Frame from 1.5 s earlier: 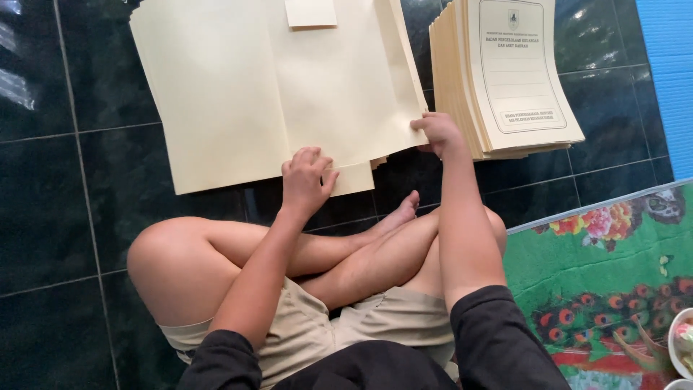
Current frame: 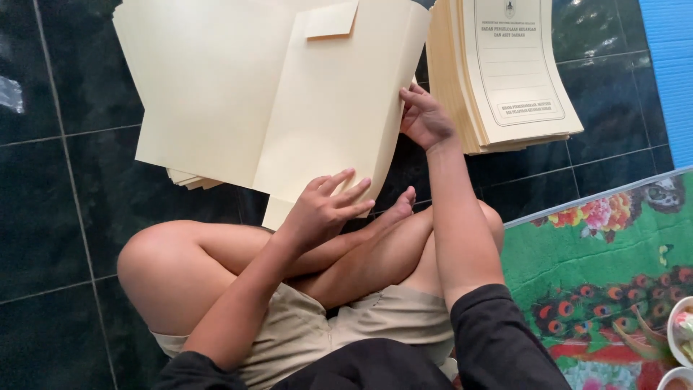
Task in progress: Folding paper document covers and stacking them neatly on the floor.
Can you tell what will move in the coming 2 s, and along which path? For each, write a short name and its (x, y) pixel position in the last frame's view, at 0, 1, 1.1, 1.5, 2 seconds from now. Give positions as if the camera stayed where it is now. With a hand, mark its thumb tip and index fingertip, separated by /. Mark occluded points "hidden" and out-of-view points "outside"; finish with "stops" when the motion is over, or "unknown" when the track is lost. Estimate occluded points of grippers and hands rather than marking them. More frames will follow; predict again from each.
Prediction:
cream paper document cover with flaps: (292, 104) (328, 106) (332, 105) (316, 96) (283, 77)
left hand: (354, 204)/(373, 201) (356, 221)/(374, 227) (352, 228)/(373, 227) (352, 197)/(374, 195) (335, 175)/(360, 166)
right hand: (404, 93)/(399, 81) (460, 73)/(454, 67) (469, 69)/(457, 61) (417, 77)/(411, 69) (360, 119)/(351, 98)

